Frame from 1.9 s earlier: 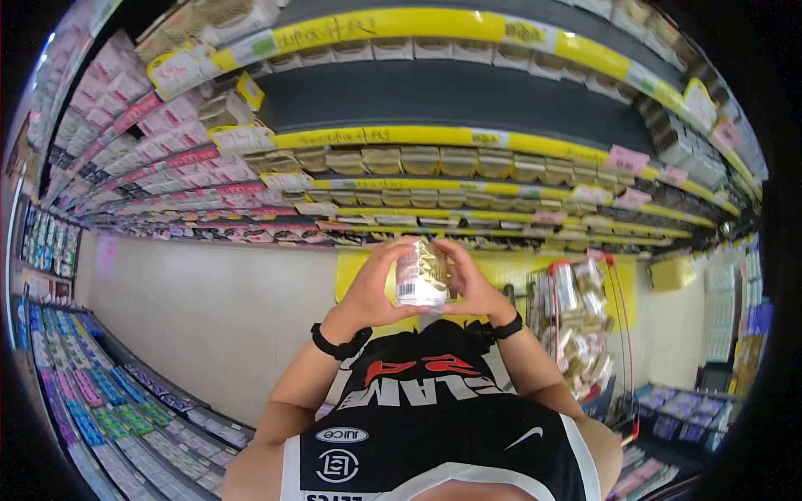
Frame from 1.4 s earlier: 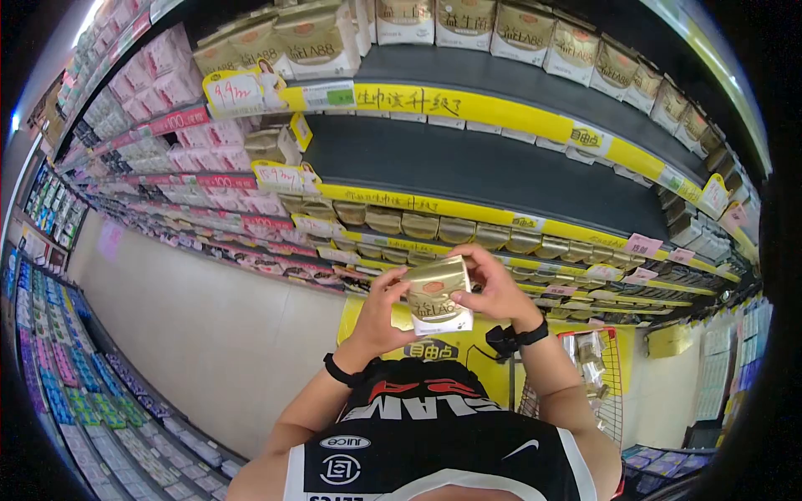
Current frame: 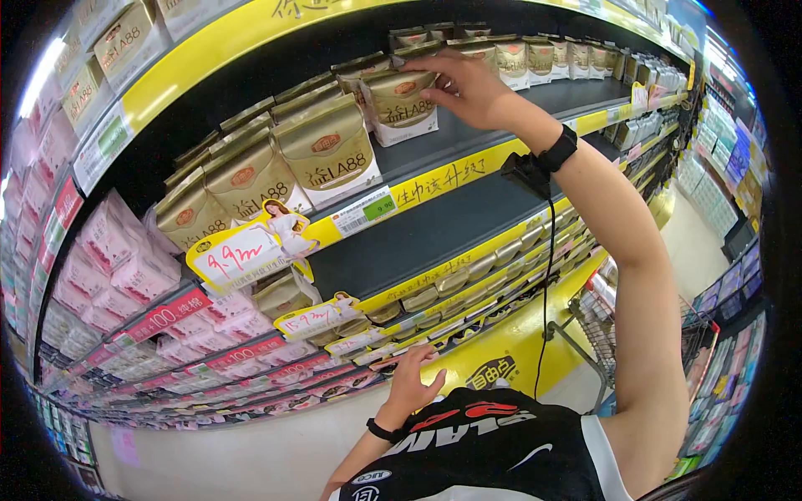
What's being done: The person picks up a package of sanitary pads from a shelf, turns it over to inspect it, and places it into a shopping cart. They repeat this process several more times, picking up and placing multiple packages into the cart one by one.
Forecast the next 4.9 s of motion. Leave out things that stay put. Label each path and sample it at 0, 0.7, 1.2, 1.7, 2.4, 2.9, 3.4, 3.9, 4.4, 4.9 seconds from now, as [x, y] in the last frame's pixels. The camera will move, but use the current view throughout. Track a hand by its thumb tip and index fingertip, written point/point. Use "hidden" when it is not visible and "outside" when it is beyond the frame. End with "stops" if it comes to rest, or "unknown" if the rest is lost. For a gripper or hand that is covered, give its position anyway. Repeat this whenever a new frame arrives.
gold and white sanitary pad package: [401, 105] [385, 105] stops
gold and white sanitary pad package: hidden hidden hidden hidden hidden [656, 358] [656, 358] [647, 352] [672, 355] [709, 356]
left hand: [444, 370]/[432, 348] [440, 378]/[429, 357] [450, 376]/[449, 374] [507, 375]/[504, 371] [619, 398]/[619, 393] [650, 400]/[650, 396] [663, 365]/[659, 359] [649, 360]/[640, 345] [675, 356]/[668, 346] [703, 364]/[704, 346]
right hand: [427, 92]/[405, 66] [418, 94]/[390, 57] [478, 297]/[477, 292] [493, 389]/[502, 379] [599, 410]/[596, 402] [634, 405]/[633, 403] [679, 377]/[680, 381] [690, 359]/[691, 362] [691, 364]/[694, 353] [707, 361]/[709, 349]

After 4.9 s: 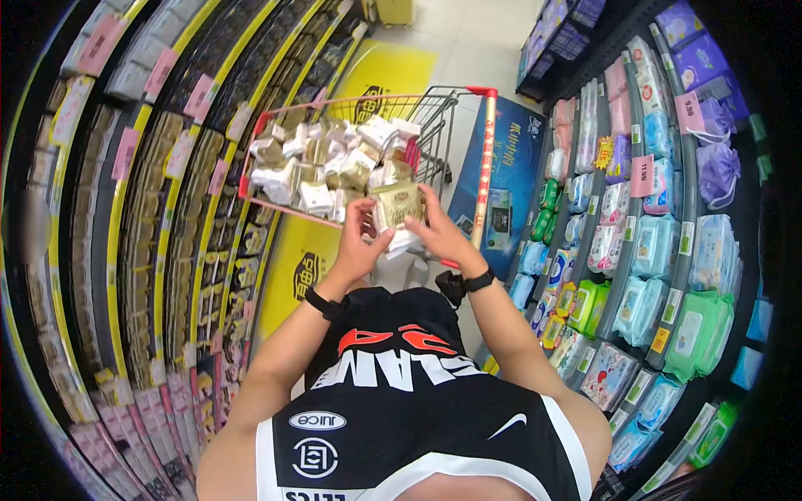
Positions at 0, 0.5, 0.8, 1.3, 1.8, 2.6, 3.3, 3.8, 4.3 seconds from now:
gold and white sanitary pad package: [399, 214] [319, 282] [243, 343] [213, 394] [168, 377] [87, 335] [43, 325] [51, 353] [54, 366]
left hand: [392, 233]/[374, 203] [343, 319]/[312, 287] [264, 367]/[237, 349] [217, 391]/[221, 375] [191, 385]/[168, 382] [142, 351]/[136, 356] [148, 370]/[147, 369] [152, 380]/[151, 380] [157, 388]/[157, 386]
right hand: [407, 220]/[418, 185] [335, 248]/[312, 257] [255, 329]/[251, 306] [218, 403]/[204, 392] [174, 375]/[164, 350] [85, 324]/[79, 305] [43, 314]/[33, 306] [50, 339]/[40, 338] [51, 350]/[43, 352]

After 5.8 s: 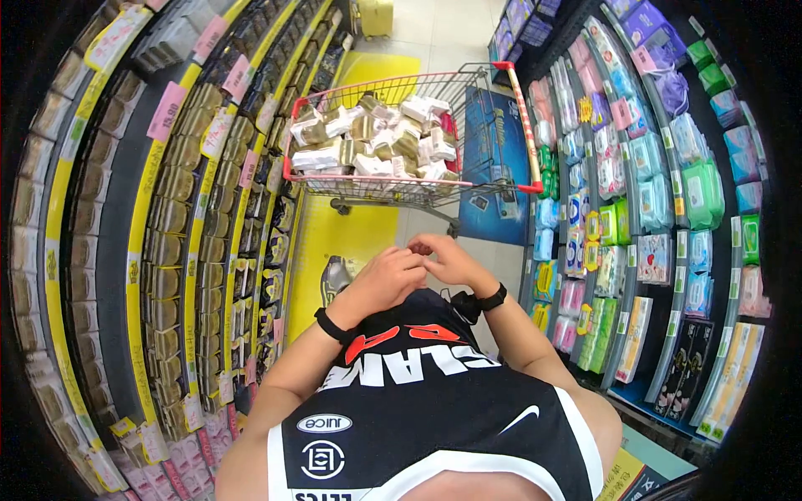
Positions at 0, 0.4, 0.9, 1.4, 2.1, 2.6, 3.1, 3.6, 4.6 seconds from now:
gold and white sanitary pad package: [436, 147] [436, 147] [436, 147] [441, 146] [438, 133] [491, 135] [468, 169] [391, 245] [262, 391]
left hand: [420, 285]/[416, 280] [421, 233]/[417, 228] [428, 137]/[431, 124] [448, 151]/[450, 145] [444, 150]/[442, 136] [487, 152]/[485, 134] [501, 182]/[456, 135] [417, 277]/[376, 261] [290, 410]/[251, 414]
right hand: [415, 261]/[411, 251] [419, 229]/[416, 214] [434, 171]/[440, 162] [459, 186]/[467, 180] [512, 173]/[511, 164] [498, 134]/[495, 112] [454, 147]/[429, 159] [399, 223]/[376, 212] [256, 380]/[239, 373]

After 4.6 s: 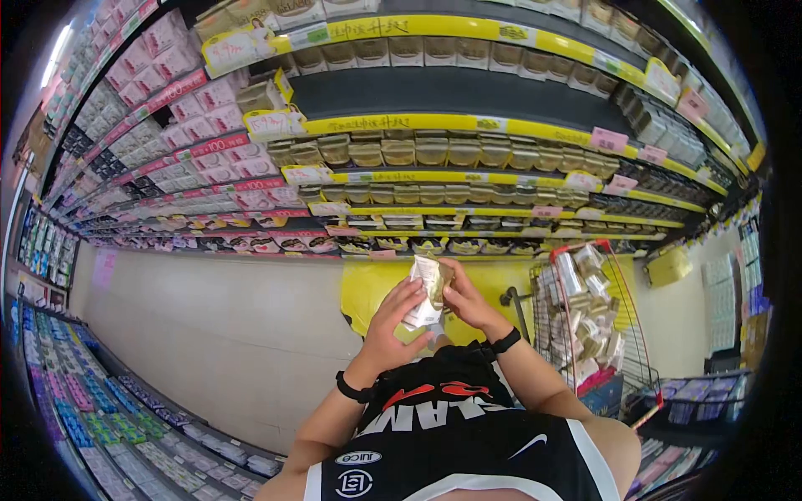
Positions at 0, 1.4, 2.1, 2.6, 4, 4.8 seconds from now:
gold and white sanitary pad package: [426, 292] outside outside outside hidden hidden
left hand: [430, 332]/[425, 293] [406, 178]/[412, 158] [374, 186]/[384, 175] [359, 193]/[369, 183] [494, 368]/[500, 366] [558, 399]/[561, 394]
right hand: [441, 286]/[434, 262] outside outside outside [517, 340]/[517, 335] [547, 419]/[554, 416]

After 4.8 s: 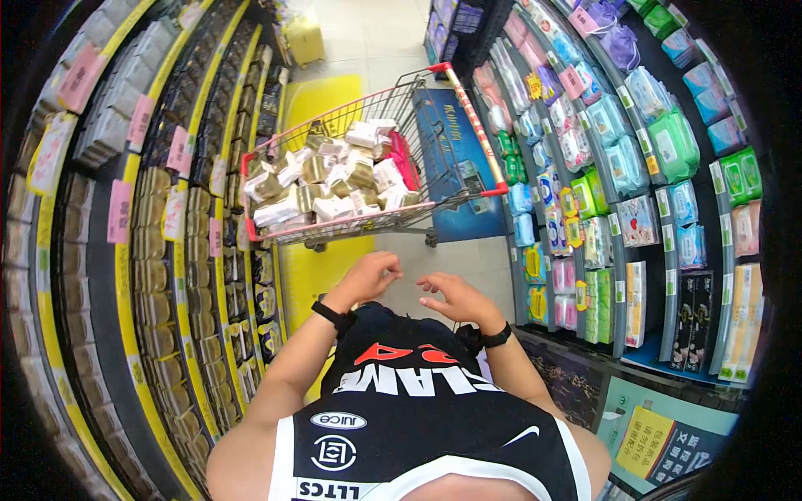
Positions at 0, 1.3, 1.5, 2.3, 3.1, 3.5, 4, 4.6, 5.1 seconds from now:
gold and white sanitary pad package: [360, 167] [356, 153] [362, 147] [437, 155] [356, 357] [312, 440] [284, 445] [202, 409] [140, 411]
left hand: [400, 277]/[394, 273] [362, 165]/[357, 158] [354, 152]/[356, 153] [457, 163]/[411, 137] [391, 353]/[327, 367] [341, 417]/[284, 447] [314, 433]/[261, 447] [218, 401]/[176, 428] [178, 409]/[156, 428]
right hand: [422, 301]/[421, 283] [437, 202]/[438, 190] [454, 195]/[449, 183] [422, 156]/[405, 173] [337, 316]/[331, 341] [331, 422]/[308, 413] [294, 439]/[249, 431] [190, 390]/[193, 398] [125, 403]/[118, 403]

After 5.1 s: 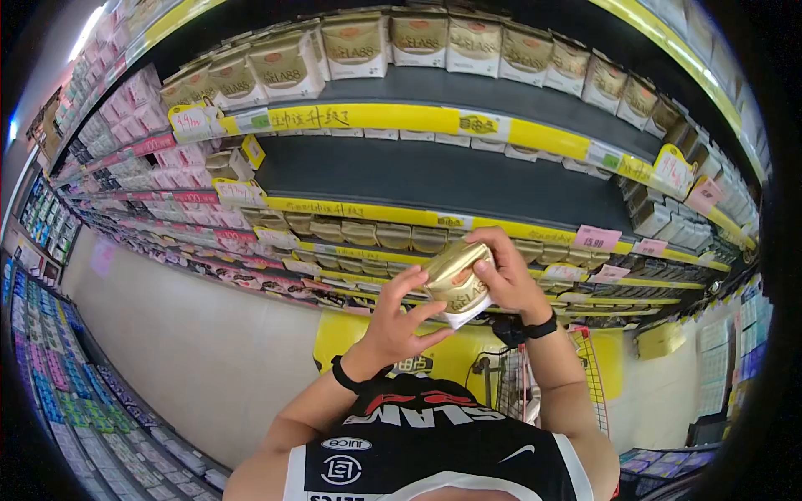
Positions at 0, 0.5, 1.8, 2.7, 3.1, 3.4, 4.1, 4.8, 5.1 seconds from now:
gold and white sanitary pad package: [460, 283] [485, 47] [346, 58] [346, 58] hidden hidden hidden hidden hidden
gold and white sanitary pad package: [564, 352] [564, 352] [564, 352] [564, 352] [564, 352] [564, 352] [563, 353] [595, 426] [603, 459]
left hand: [447, 328]/[438, 303] [350, 283]/[347, 263] [349, 280]/[352, 270] [472, 424]/[477, 419] [492, 479]/[504, 479] [513, 469]/[521, 464] [555, 354]/[569, 343] [587, 428]/[594, 412] [593, 467]/[616, 447]
right hand: [475, 264]/[467, 239] [518, 45]/[534, 33] [385, 80]/[399, 33] [479, 425]/[490, 418] [504, 480]/[509, 478] [517, 480]/[519, 479] [578, 443]/[584, 438] [594, 434]/[610, 435] [611, 458]/[612, 450]

